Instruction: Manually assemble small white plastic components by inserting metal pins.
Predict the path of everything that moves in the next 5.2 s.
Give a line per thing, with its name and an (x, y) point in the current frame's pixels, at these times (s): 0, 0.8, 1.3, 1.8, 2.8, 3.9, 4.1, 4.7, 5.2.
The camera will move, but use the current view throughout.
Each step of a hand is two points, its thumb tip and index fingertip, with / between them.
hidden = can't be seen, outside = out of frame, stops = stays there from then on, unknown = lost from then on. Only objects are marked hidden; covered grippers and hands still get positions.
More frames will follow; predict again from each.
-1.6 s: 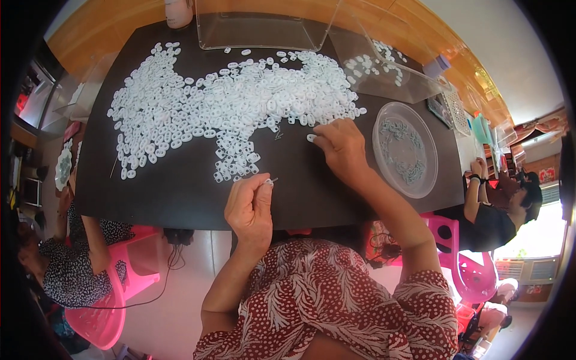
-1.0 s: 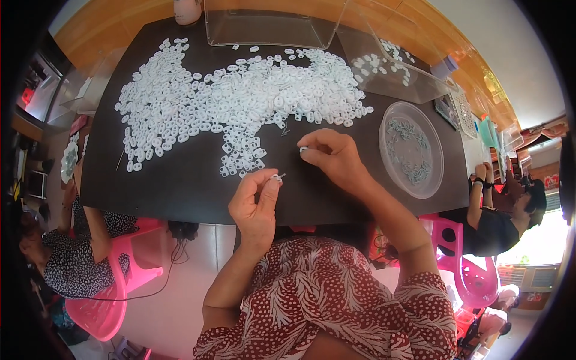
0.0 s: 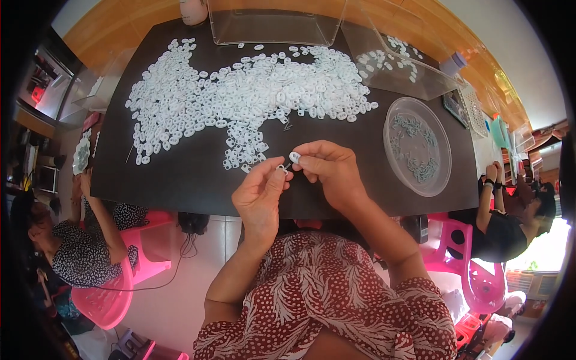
white oval two-hole plastic shell: (295, 157) (299, 160) (295, 163) (292, 164) (313, 178) (333, 197) (330, 199) (319, 203) (311, 202)
small white plastic insert: (282, 168) (289, 171) (288, 169) (288, 170) (315, 186) (334, 205) (331, 207) (321, 211) (314, 210)
left hand: (280, 171)/(281, 162) (289, 173)/(289, 164) (289, 172)/(287, 162) (287, 172)/(281, 153) (310, 186)/(307, 166) (328, 207)/(325, 188) (325, 209)/(320, 191) (314, 213)/(310, 194) (308, 210)/(304, 193)
right hand: (303, 159)/(298, 153) (305, 163)/(302, 155) (301, 166)/(299, 160) (299, 176)/(299, 161) (315, 190)/(319, 171) (330, 211)/(340, 189) (327, 212)/(336, 190) (322, 213)/(325, 194) (320, 199)/(316, 192)

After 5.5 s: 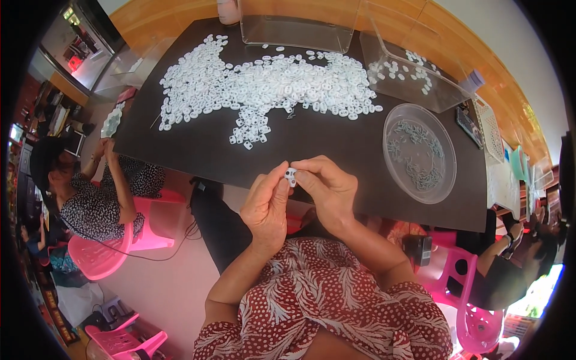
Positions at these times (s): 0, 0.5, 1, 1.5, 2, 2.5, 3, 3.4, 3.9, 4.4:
white oval two-hole plastic shell: (291, 174) (284, 171) (282, 169) (279, 171) (275, 169) (273, 167) (276, 172) (275, 173) (272, 166) (271, 162)
small white plastic insert: (292, 182) (285, 179) (283, 177) (280, 178) (275, 175) (274, 174) (276, 177) (276, 177) (272, 170) hidden
left hand: (286, 180)/(285, 163) (280, 175)/(278, 158) (275, 174)/(277, 158) (272, 177)/(272, 159) (267, 175)/(270, 160) (265, 173)/(268, 158) (267, 177)/(272, 163) (266, 178)/(271, 164) (265, 168)/(268, 158) (263, 167)/(268, 152)
right hand: (300, 174)/(296, 166) (292, 176)/(291, 163) (284, 183)/(285, 161) (282, 182)/(284, 162) (277, 180)/(280, 161) (273, 180)/(279, 160) (274, 180)/(281, 164) (276, 177)/(280, 165) (273, 169)/(278, 158) (278, 165)/(280, 156)

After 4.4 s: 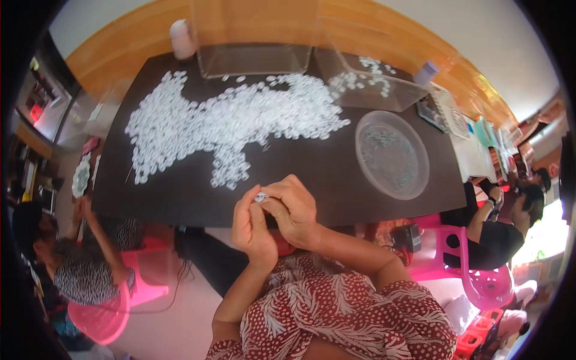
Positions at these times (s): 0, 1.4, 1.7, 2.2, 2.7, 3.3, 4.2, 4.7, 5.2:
left hand: (254, 204)/(256, 188) (259, 198)/(260, 188) (260, 198)/(260, 187) (230, 161)/(227, 153) (235, 147)/(234, 142) (242, 142)/(243, 139) (257, 169)/(260, 164) (240, 150)/(240, 146) (244, 147)/(243, 144)
right hand: (269, 199)/(269, 190) (274, 145)/(274, 143) (273, 146)/(275, 145) (281, 144)/(283, 143) (282, 145)/(285, 145) (280, 146)/(278, 142) (285, 157)/(282, 155) (282, 160)/(279, 157) (279, 160)/(276, 156)

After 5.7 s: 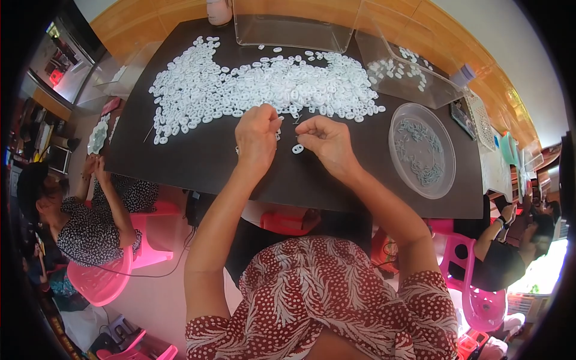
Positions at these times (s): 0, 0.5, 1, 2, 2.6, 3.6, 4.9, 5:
white oval two-hole plastic shell: (298, 148) (298, 148) (298, 148) (298, 148) (298, 148) (298, 148) (293, 165) (291, 163)
small white plastic insert: (281, 119) (278, 131) (282, 157) (276, 164) (276, 170) (280, 172) (284, 168) (283, 167)
small metal pin: (296, 136) (297, 139) (289, 158) (282, 165) (280, 169) (282, 172) hidden hidden
left hand: (276, 120)/(272, 119) (280, 134)/(279, 129) (283, 158)/(284, 154) (279, 165)/(280, 162) (276, 169)/(278, 165) (280, 174)/(281, 170) (284, 168)/(287, 161) (282, 168)/(285, 161)
right hand: (302, 137)/(300, 132) (302, 141)/(301, 132) (295, 158)/(293, 144) (287, 165)/(286, 157) (283, 169)/(282, 162) (289, 174)/(290, 175) (299, 164)/(300, 160) (297, 163)/(297, 158)

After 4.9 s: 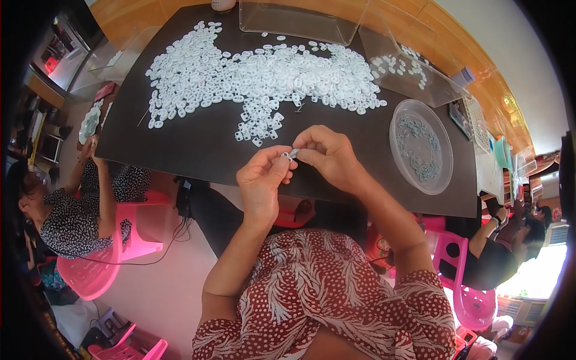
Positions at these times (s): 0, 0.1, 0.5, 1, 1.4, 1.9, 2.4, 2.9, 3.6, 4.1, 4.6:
white oval two-hole plastic shell: (294, 153) (293, 151) (295, 151) (296, 151) (293, 153) (291, 155) (287, 159) (287, 159) (287, 163) (288, 165) (288, 170)
small white plastic insert: (285, 156) (284, 155) (285, 158) (284, 161) (284, 162) (284, 162) (290, 165) (289, 166) (289, 171) (290, 172) (290, 175)
left hand: (285, 156)/(288, 149) (284, 156)/(287, 148) (283, 158)/(286, 151) (284, 162)/(284, 153) (284, 163)/(284, 153) (286, 164)/(282, 151) (285, 165)/(282, 148) (280, 160)/(281, 147) (282, 167)/(281, 153) (282, 171)/(282, 155) (281, 172)/(284, 160)
right hand: (301, 153)/(301, 148) (298, 151)/(298, 146) (299, 150)/(293, 143) (302, 147)/(297, 142) (299, 149)/(294, 145) (297, 152)/(292, 148) (296, 159)/(292, 153) (291, 172)/(289, 154) (292, 174)/(291, 156) (291, 177)/(293, 159) (293, 179)/(294, 161)

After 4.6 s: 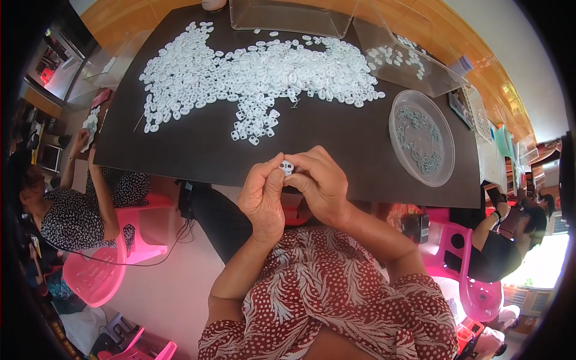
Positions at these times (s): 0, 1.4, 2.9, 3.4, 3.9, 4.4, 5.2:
white oval two-hole plastic shell: (286, 167) (300, 152) hidden hidden hidden hidden hidden
small white plastic insert: hidden hidden hidden (288, 132) (287, 142) (282, 148) (279, 154)
small metal pin: hidden hidden hidden (294, 132) (292, 141) (302, 123) (297, 116)
left hand: (279, 170)/(282, 158) (282, 156)/(283, 147) (280, 116)/(284, 116) (284, 132)/(285, 126) (289, 145)/(286, 133) (275, 144)/(278, 143) (277, 155)/(278, 144)
right hand: (291, 176)/(291, 158) (307, 153)/(308, 148) (350, 101)/(350, 97) (302, 132)/(299, 131) (295, 143)/(294, 142) (306, 127)/(306, 125) (308, 116)/(303, 113)

